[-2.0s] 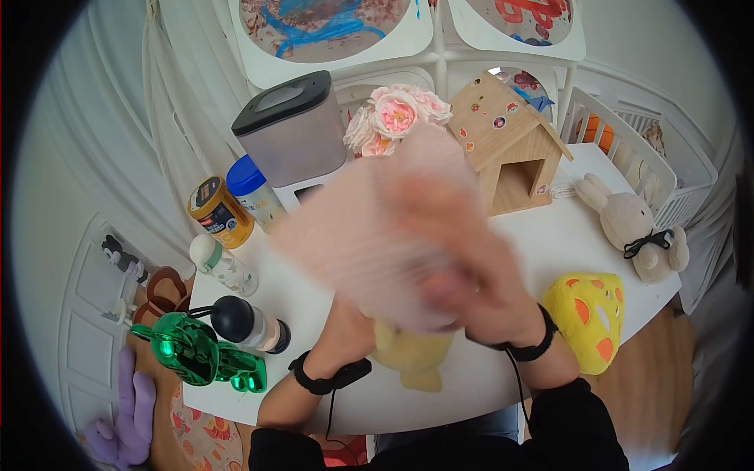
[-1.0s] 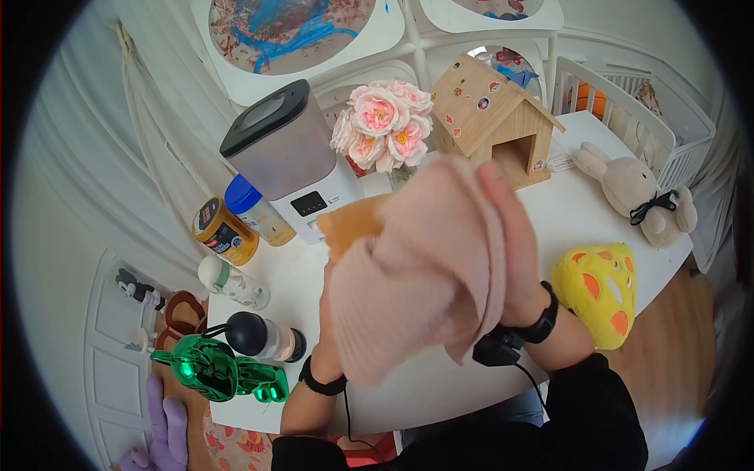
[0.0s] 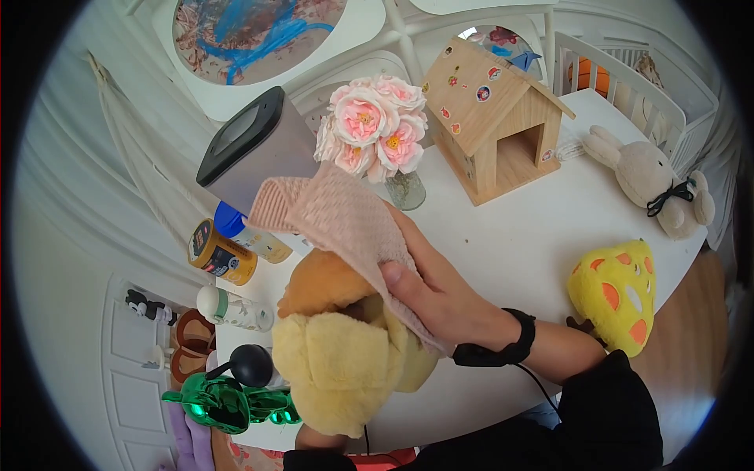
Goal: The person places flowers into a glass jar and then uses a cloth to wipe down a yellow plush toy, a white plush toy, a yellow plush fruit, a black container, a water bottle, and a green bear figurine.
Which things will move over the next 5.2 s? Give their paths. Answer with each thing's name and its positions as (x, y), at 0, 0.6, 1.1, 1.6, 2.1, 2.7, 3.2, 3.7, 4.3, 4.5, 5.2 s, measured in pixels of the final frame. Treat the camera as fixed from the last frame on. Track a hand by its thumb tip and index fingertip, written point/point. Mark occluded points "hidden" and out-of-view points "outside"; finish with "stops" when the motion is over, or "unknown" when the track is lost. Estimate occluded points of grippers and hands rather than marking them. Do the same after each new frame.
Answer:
pink cloth: (348, 224) (422, 277) (475, 239) (434, 360) (488, 255) (408, 331) (445, 341) (493, 248) (353, 316) (366, 342) (436, 351)
yellow plush dog with biscuit: (348, 336) (398, 358) (415, 360) (376, 374) (380, 360) (403, 386) (344, 353) (381, 352) (372, 375) (391, 384) (409, 385)
left hand: (368, 315)/(345, 279) (410, 365)/(404, 320) (417, 394)/(411, 345) (434, 337)/(437, 283) (379, 368)/(408, 340) (413, 325)/(423, 286) (416, 370)/(421, 286) (450, 293)/(400, 251) (387, 362)/(368, 312) (396, 390)/(386, 348) (411, 391)/(402, 375)
right hand: (380, 269)/(377, 200) (404, 288)/(376, 235) (482, 158)/(481, 173) (431, 350)/(380, 345) (480, 188)/(483, 203) (442, 329)/(389, 319) (470, 354)/(447, 360) (538, 262)/(491, 191) (396, 338)/(339, 284) (401, 353)/(343, 307) (468, 283)/(424, 337)

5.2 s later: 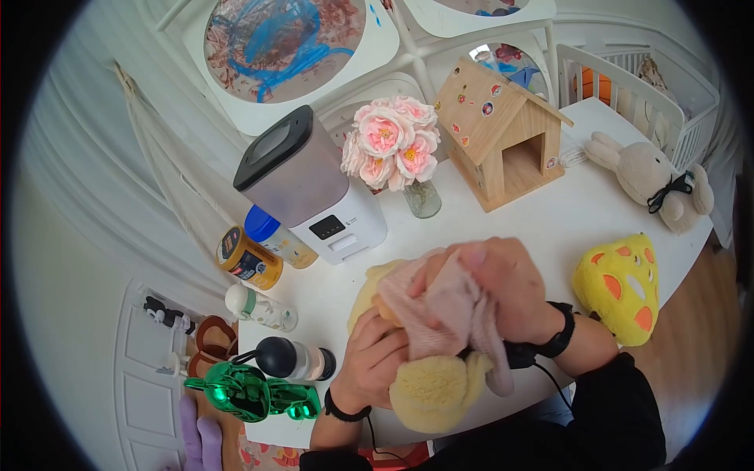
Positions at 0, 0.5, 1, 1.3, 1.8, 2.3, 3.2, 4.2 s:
pink cloth: (445, 306) (506, 237) (491, 273) (511, 191) (412, 264) (455, 211) (458, 324) (444, 245)
yellow plush dog with biscuit: (424, 359) (434, 336) (425, 343) (431, 339) (388, 337) (356, 302) (351, 324) (354, 306)
left hand: (426, 366)/(418, 348) (431, 364)/(424, 344) (424, 363)/(413, 338) (428, 362)/(417, 337) (390, 351)/(372, 297) (303, 333)/(318, 277) (296, 351)/(305, 281) (347, 309)/(331, 269)
right hand: (467, 245)/(435, 299) (536, 231)/(487, 207) (515, 193)/(464, 220) (540, 168)/(497, 186) (417, 263)/(393, 255) (507, 172)/(450, 171) (393, 260)/(364, 262) (436, 230)/(423, 216)

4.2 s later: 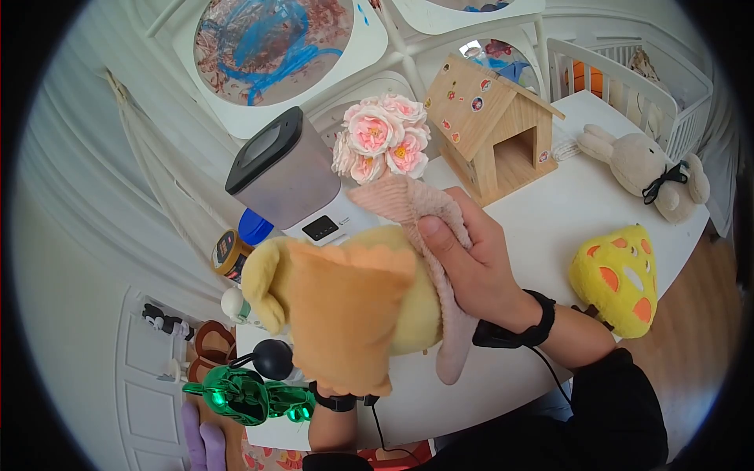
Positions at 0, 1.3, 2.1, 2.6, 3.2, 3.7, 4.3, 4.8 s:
pink cloth: (434, 241) (427, 322) (425, 336) (433, 361) (436, 356) (397, 275) (446, 218) (422, 289)
yellow plush dog with biscuit: (348, 306) (330, 318) (319, 322) (330, 327) (343, 296) (320, 249) (322, 276) (346, 308)
left hand: (340, 310)/(323, 270) (334, 401)/(343, 344) (334, 410)/(338, 368) (386, 272)/(381, 239) (342, 297)/(337, 274) (363, 312)/(332, 259) (292, 336)/(292, 281) (282, 361)/(320, 310)
right hand: (425, 226)/(412, 213) (378, 284)/(358, 261) (385, 272)/(364, 269) (384, 302)/(364, 287) (401, 297)/(379, 236) (380, 358)/(334, 337) (489, 160)/(472, 136) (411, 247)/(376, 230)

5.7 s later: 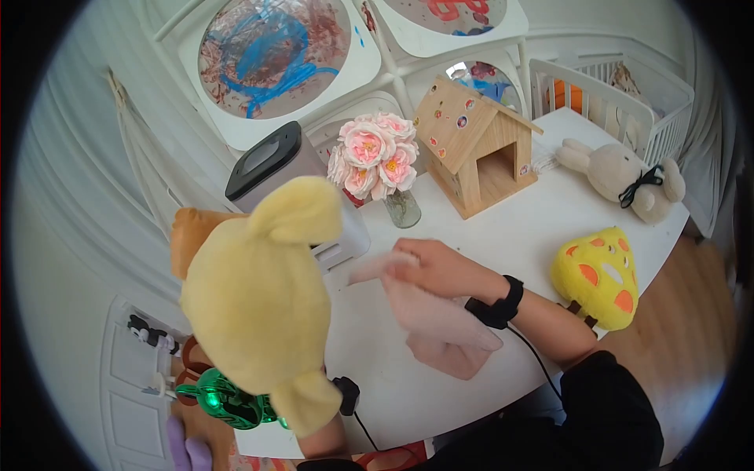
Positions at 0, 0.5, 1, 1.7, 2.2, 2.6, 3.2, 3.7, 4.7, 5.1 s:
pink cloth: (434, 320) (442, 318) (450, 315) stops
yellow plush dog with biscuit: (257, 294) (385, 267) (394, 258) (520, 60) (467, 50) stops
left hand: (238, 319)/(234, 271) (390, 342)/(352, 277) (384, 318)/(341, 263) (502, 109)/(473, 85) (451, 85)/(438, 66) (478, 86)/(450, 71) (473, 89)/(439, 71) (472, 88)/(434, 70) (488, 368)/(500, 315) (454, 420)/(428, 389)
right hand: (390, 276)/(391, 265) (465, 250)/(449, 198) (478, 297)/(480, 146) (577, 60)/(544, 65) (497, 46)/(494, 47) (491, 58)/(495, 69) (510, 78)/(503, 60) (504, 94)/(496, 67) (590, 236)/(571, 211) (522, 367)/(518, 338)

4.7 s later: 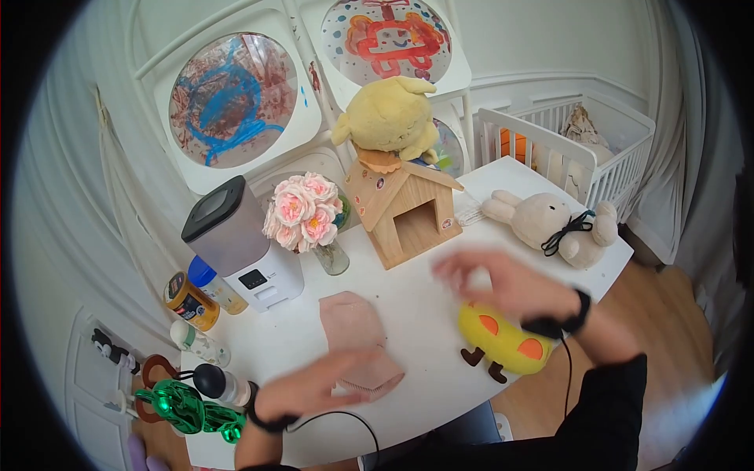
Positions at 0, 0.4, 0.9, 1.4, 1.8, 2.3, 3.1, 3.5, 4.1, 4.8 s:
pink cloth: (357, 338) (357, 338) (352, 360) (354, 398) (364, 444) (396, 349) stops
white plush rabbit: (551, 225) (551, 225) (551, 225) (551, 225) (551, 225) (551, 225) (551, 229) (587, 193) (290, 378) (310, 370)
yellow spotted plush fruit: (504, 336) (504, 336) (504, 336) (504, 336) (504, 336) (504, 336) (504, 336) (504, 336) (498, 318) (545, 275)
left hand: (367, 399)/(378, 357) (367, 445)/(341, 416) (355, 436)/(332, 416) (344, 432)/(340, 425) (316, 439)/(310, 430) (306, 386)/(282, 355) (418, 391)/(401, 351) (415, 377)/(413, 337) (270, 372)/(283, 354) (298, 410)/(321, 398)
right hand: (459, 296)/(438, 275) (417, 403)/(411, 378) (375, 412)/(370, 403) (388, 414)/(377, 409) (397, 424)/(378, 422) (447, 361)/(443, 340) (603, 232)/(602, 227) (654, 243)/(663, 225) (478, 361)/(464, 326) (423, 406)/(406, 375)

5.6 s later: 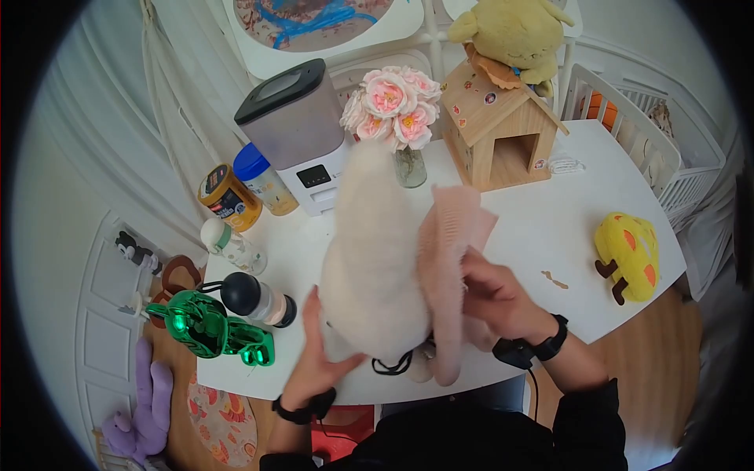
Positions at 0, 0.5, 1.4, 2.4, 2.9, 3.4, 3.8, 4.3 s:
pink cloth: (454, 271) (408, 261) (411, 249) (450, 260) (387, 267) (375, 216) (435, 252) (390, 265)
white plush rabbit: (377, 277) (334, 222) (355, 209) (379, 235) (332, 216) (364, 273) (393, 324) hidden
left hand: (361, 351)/(323, 294) (364, 279)/(338, 221) (386, 260)/(370, 205) (386, 253)/(374, 217) (354, 218)/(351, 196) (422, 314)/(444, 264) (437, 314)/(447, 268) (417, 318)/(414, 270)
right hand: (467, 300)/(446, 268) (377, 311)/(377, 219) (399, 215)/(395, 177) (408, 185)/(392, 197) (359, 276)/(372, 209) (440, 227)/(419, 193) (450, 219)/(429, 223) (394, 296)/(390, 245)

